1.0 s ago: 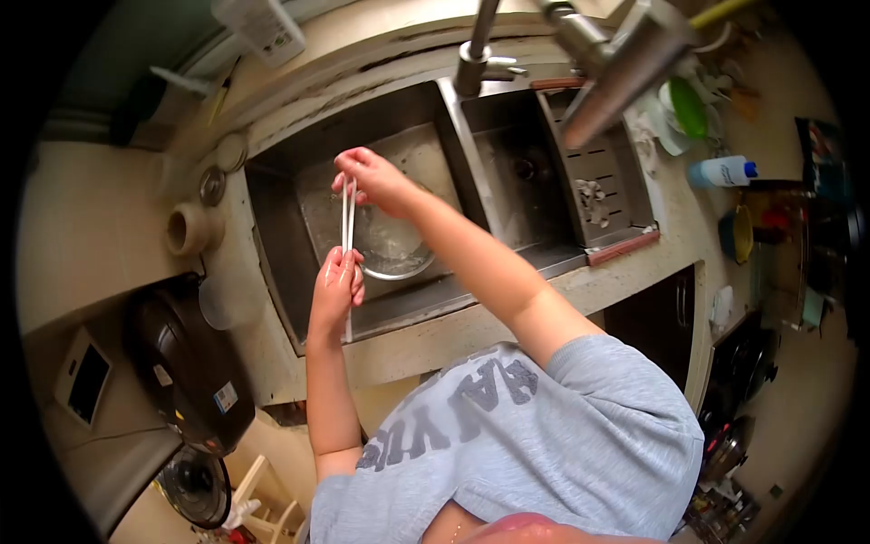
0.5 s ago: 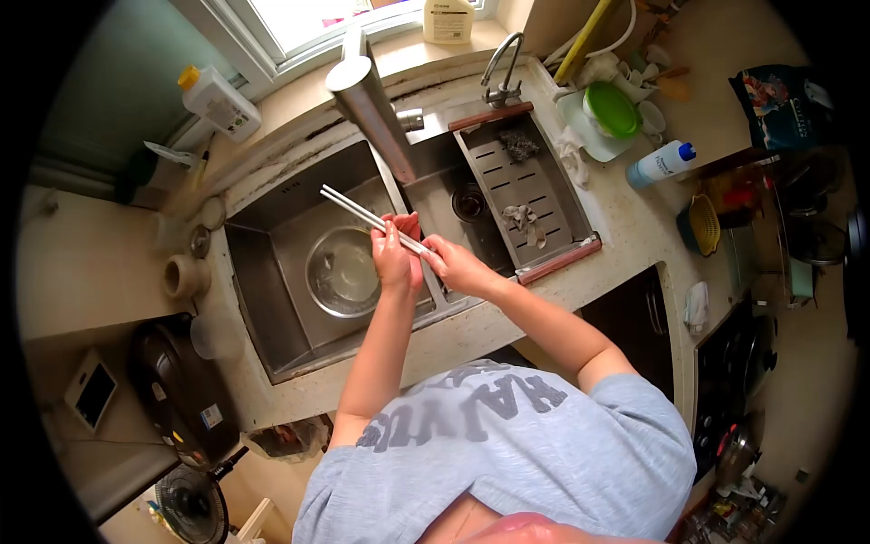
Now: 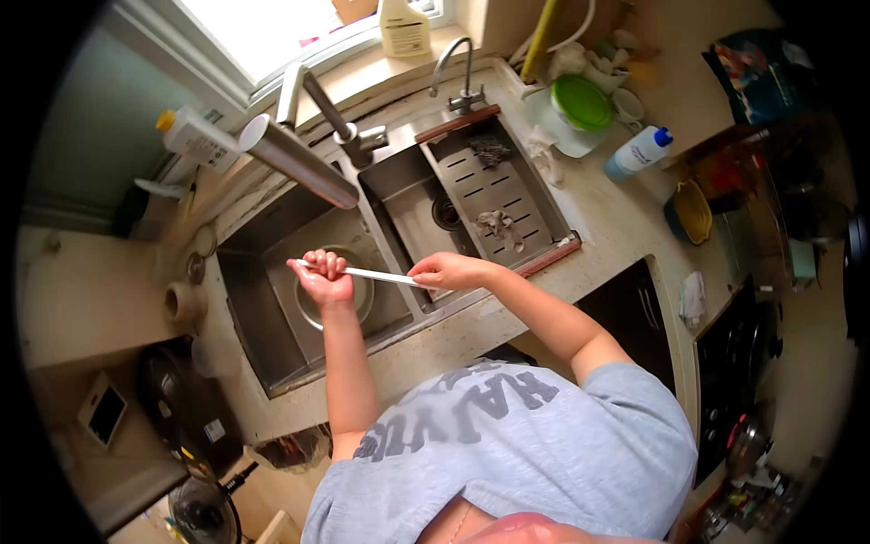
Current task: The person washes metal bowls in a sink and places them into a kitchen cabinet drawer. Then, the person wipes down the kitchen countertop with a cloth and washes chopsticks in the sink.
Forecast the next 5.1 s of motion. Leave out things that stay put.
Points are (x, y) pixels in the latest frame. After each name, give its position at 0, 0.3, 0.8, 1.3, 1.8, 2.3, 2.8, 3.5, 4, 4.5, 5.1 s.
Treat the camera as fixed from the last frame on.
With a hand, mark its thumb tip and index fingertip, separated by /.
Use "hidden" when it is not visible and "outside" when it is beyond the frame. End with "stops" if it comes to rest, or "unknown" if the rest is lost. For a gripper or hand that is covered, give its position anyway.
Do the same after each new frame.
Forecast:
pair of white chopsticks: (362, 273) (362, 270) (385, 265) (366, 265) (366, 252) (366, 246) (371, 244) (290, 284) (279, 327) (296, 315) (257, 325)
left hand: (288, 258)/(311, 261) (289, 251)/(312, 266) (308, 240)/(336, 251) (297, 261)/(321, 267) (297, 243)/(320, 244) (301, 238)/(322, 240) (313, 234)/(331, 236) (234, 281)/(257, 276) (261, 327)/(265, 317) (286, 308)/(288, 308) (223, 331)/(235, 328)
right hand: (416, 278)/(411, 276) (414, 205)/(420, 201) (361, 123)/(372, 113) (276, 197)/(287, 197) (365, 144)/(378, 135) (372, 142)/(375, 135) (377, 138)/(379, 129) (324, 297)/(316, 280) (334, 268)/(334, 264) (329, 278)/(331, 280) (307, 303)/(298, 299)

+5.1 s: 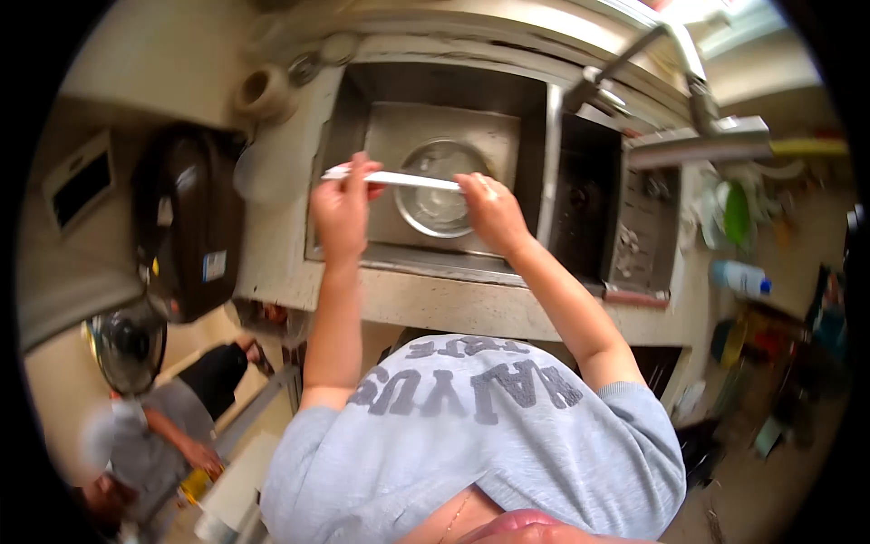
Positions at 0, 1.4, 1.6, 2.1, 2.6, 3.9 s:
pair of white chopsticks: (401, 180) (685, 359) (682, 309) (685, 333) (615, 481) (524, 534)
left hand: (362, 159)/(375, 165) (693, 364)/(690, 348) (692, 310)/(690, 298) (700, 338)/(694, 340) (661, 477)/(658, 473) (533, 518)/(536, 513)
right hand: (469, 195)/(463, 185) (622, 336)/(639, 308) (622, 316)/(626, 299) (657, 348)/(657, 341) (588, 490)/(588, 487) (525, 537)/(524, 534)

